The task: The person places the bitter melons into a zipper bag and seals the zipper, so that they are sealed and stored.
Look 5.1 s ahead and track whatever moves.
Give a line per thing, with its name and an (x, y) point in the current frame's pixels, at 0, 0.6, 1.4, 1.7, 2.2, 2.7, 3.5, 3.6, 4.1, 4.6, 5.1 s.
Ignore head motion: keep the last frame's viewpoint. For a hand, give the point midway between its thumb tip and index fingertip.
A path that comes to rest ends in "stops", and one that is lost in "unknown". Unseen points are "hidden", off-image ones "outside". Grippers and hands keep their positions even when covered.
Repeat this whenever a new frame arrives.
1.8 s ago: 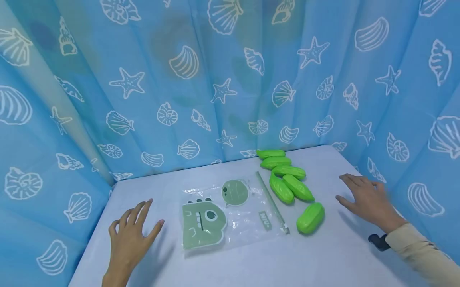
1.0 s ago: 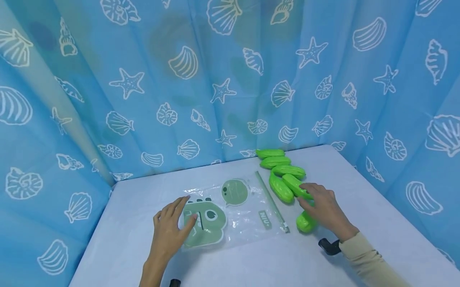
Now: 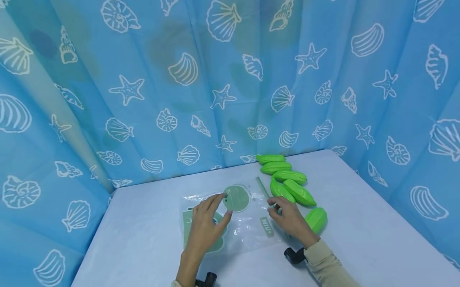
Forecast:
clear zipper bag with green dinosaur print: (231, 218) (231, 218) (232, 218) (227, 218) (223, 221) (217, 221) (214, 223) stops
green bitter melon: (315, 221) (322, 217) (325, 214) stops
left hand: (232, 200) (238, 197) (240, 200) (243, 202) (251, 202) (257, 203) (253, 213) (251, 215) (248, 213) stops
right hand: (270, 203) (276, 194) (275, 203) (271, 206) (267, 210) (262, 214) stops

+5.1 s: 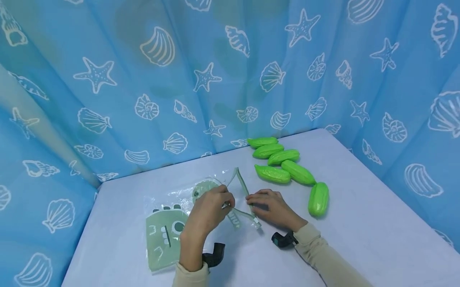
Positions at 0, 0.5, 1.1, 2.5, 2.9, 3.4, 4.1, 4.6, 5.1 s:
green bitter melon: (318, 199) (318, 199) (318, 199) (304, 182) (287, 173) (270, 167) (249, 170) (242, 177) (236, 183)
right hand: (252, 203) (264, 186) (314, 173) (311, 167) (295, 160) (280, 157) (263, 163) (253, 171) (245, 177)

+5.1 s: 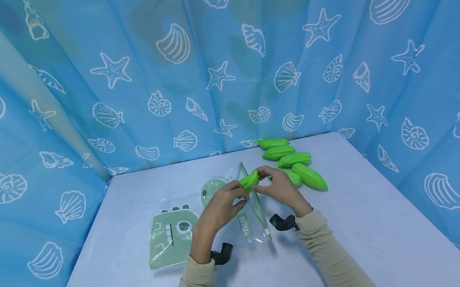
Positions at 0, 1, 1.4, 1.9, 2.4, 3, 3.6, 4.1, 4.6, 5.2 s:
green bitter melon: (247, 184) (251, 204) stops
green bitter melon: (310, 177) (310, 177) (310, 177) (310, 177) (309, 174) (308, 176) (311, 171) (300, 168) (291, 177) (278, 194)
right hand: (256, 179) (258, 177) (271, 171) (295, 165) (309, 169) (312, 174) (315, 168) (306, 165) (295, 175) (284, 190)

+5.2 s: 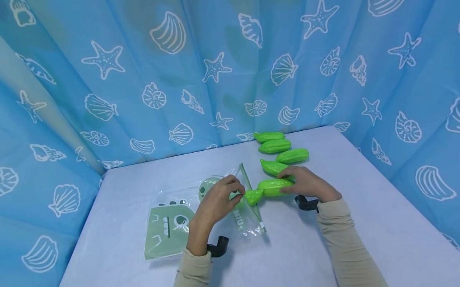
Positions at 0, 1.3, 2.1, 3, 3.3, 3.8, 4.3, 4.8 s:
green bitter melon: (275, 187) (251, 193) (246, 193) (246, 197) stops
right hand: (280, 184) (250, 193) (247, 192) (264, 172) (275, 167) (281, 166) (285, 168) (283, 169)

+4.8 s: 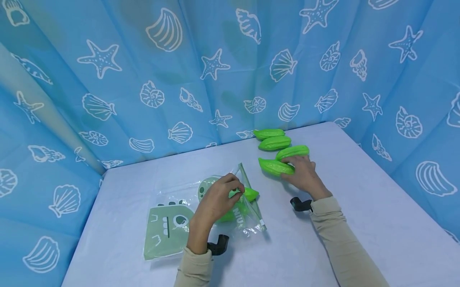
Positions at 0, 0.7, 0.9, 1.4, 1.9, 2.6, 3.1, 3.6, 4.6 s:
clear zipper bag with green dinosaur print: (203, 211) (203, 211) (202, 211) (201, 214) (201, 217) (200, 219) stops
green bitter melon: (277, 168) (268, 179) (265, 182) (259, 185) (256, 188) (252, 191) (252, 191) (250, 191) (246, 193)
right hand: (283, 167) (274, 176) (272, 179) (267, 183) (262, 185) (257, 188) (255, 189) (253, 189) (246, 191)

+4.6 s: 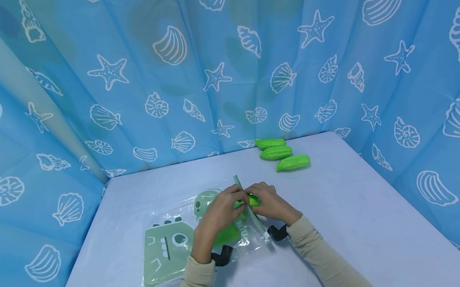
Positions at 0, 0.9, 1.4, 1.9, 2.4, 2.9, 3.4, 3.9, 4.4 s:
green bitter melon: (294, 163) (294, 163) (294, 163) (294, 163) (294, 163) (292, 162) (292, 162) (288, 165) (276, 172)
right hand: (248, 199) (247, 192) (259, 181) (271, 170) (281, 161) (293, 157) (297, 160) (292, 165) (280, 170)

